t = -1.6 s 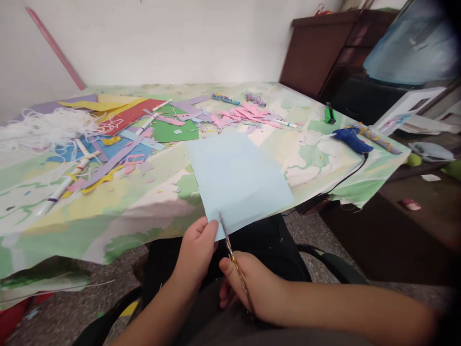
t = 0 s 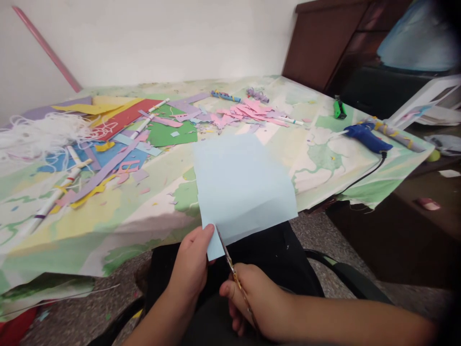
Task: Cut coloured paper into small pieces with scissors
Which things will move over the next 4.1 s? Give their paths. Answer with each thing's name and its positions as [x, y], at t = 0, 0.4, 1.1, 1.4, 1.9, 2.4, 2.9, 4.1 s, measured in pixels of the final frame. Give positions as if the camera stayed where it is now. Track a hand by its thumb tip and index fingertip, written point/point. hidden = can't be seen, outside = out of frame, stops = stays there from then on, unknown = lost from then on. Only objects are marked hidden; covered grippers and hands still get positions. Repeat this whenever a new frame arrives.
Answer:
gold-handled scissors: [231, 266] [229, 264] [228, 255] [232, 244] [230, 237] [230, 243] [236, 247] [235, 248]
left hand: [212, 226]/[213, 242] [211, 226]/[214, 233] [211, 223]/[216, 236] [224, 229]/[224, 249] [228, 229]/[226, 248] [215, 211]/[216, 223] [217, 216]/[220, 226] [216, 212]/[219, 223]
right hand: [217, 286]/[224, 296] [213, 280]/[222, 291] [228, 263]/[229, 295] [225, 248]/[212, 257] [221, 245]/[214, 261] [225, 253]/[223, 272] [231, 259]/[229, 276] [227, 255]/[231, 275]

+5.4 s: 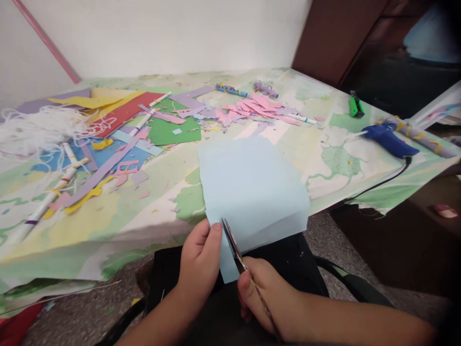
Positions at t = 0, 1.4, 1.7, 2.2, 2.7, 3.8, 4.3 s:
gold-handled scissors: [240, 261] [242, 263] [244, 261] [241, 263] [246, 260] [245, 153] [267, 186]
large light blue paper sheet: [254, 192] [255, 191] [256, 188] [255, 191] [259, 191] [240, 170] [263, 174]
light blue paper strip: hidden hidden hidden hidden [231, 253] hidden [188, 207]
left hand: [217, 224]/[224, 226] [228, 235]/[233, 247] [225, 232]/[230, 239] [221, 234]/[226, 236] [231, 235]/[234, 241] [204, 207]/[192, 184] [190, 178]/[187, 138]
right hand: [241, 279]/[239, 300] [232, 276]/[234, 288] [234, 278]/[239, 290] [236, 272]/[238, 292] [239, 270]/[238, 287] [254, 133]/[252, 179] [299, 182]/[293, 215]

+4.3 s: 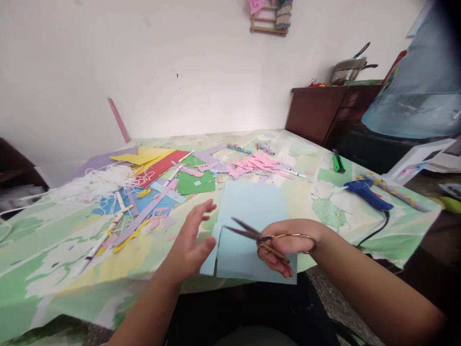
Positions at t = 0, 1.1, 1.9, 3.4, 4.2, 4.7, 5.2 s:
gold-handled scissors: [262, 239] [258, 191] [246, 174] [243, 179] [232, 196] stops
light blue paper strip: [211, 252] [213, 242] [225, 189] [225, 202] [220, 214] stops
left hand: [214, 231]/[212, 202] [202, 259]/[215, 239] [219, 191]/[226, 193] [236, 190]/[236, 196] [230, 199]/[233, 206] [235, 199]/[235, 206] [235, 197]/[236, 202]
right hand: [278, 240]/[282, 262] [252, 196]/[264, 193] [237, 185]/[240, 186] [236, 191]/[241, 190] [237, 199]/[234, 197] stops

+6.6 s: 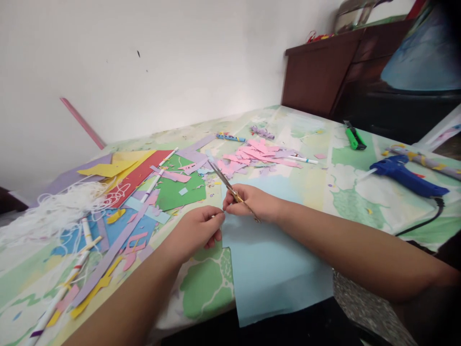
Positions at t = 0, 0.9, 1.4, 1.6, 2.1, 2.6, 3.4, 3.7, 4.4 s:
gold-handled scissors: [233, 193] [241, 178] [237, 180] [236, 183] [228, 201] [227, 203] [226, 200] [236, 187] [229, 199]
light blue paper strip: [225, 219] [228, 207] [228, 217] [227, 222] [210, 207] [216, 208] [211, 203] [199, 204] [208, 205]
left hand: [226, 217]/[224, 230] [228, 215]/[233, 197] [224, 205]/[226, 198] [224, 205]/[229, 204] [204, 196]/[211, 203] [212, 199]/[217, 209] [209, 198]/[212, 210] [206, 195]/[211, 202] [211, 199]/[215, 213]
right hand: [230, 210]/[230, 204] [230, 196]/[232, 197] [228, 199]/[231, 200] [228, 195]/[231, 202] [220, 218]/[237, 213] [217, 220]/[238, 215] [216, 218]/[233, 216] [226, 194]/[236, 203] [223, 217]/[241, 210]

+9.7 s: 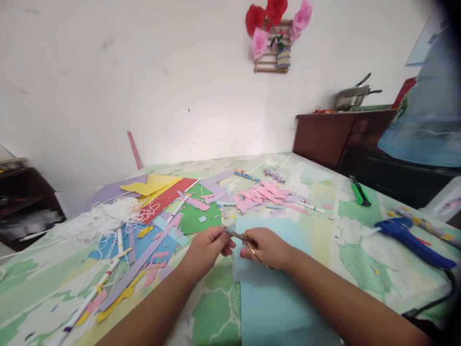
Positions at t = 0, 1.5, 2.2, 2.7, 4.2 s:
left hand: [228, 231]/[231, 244] [229, 233]/[229, 246] [226, 239]/[224, 254] [227, 238]/[226, 255] [226, 235]/[229, 248]
right hand: [238, 255]/[252, 250] [237, 257]/[251, 252] [236, 264]/[248, 260] [236, 262]/[250, 257] [239, 259]/[254, 254]

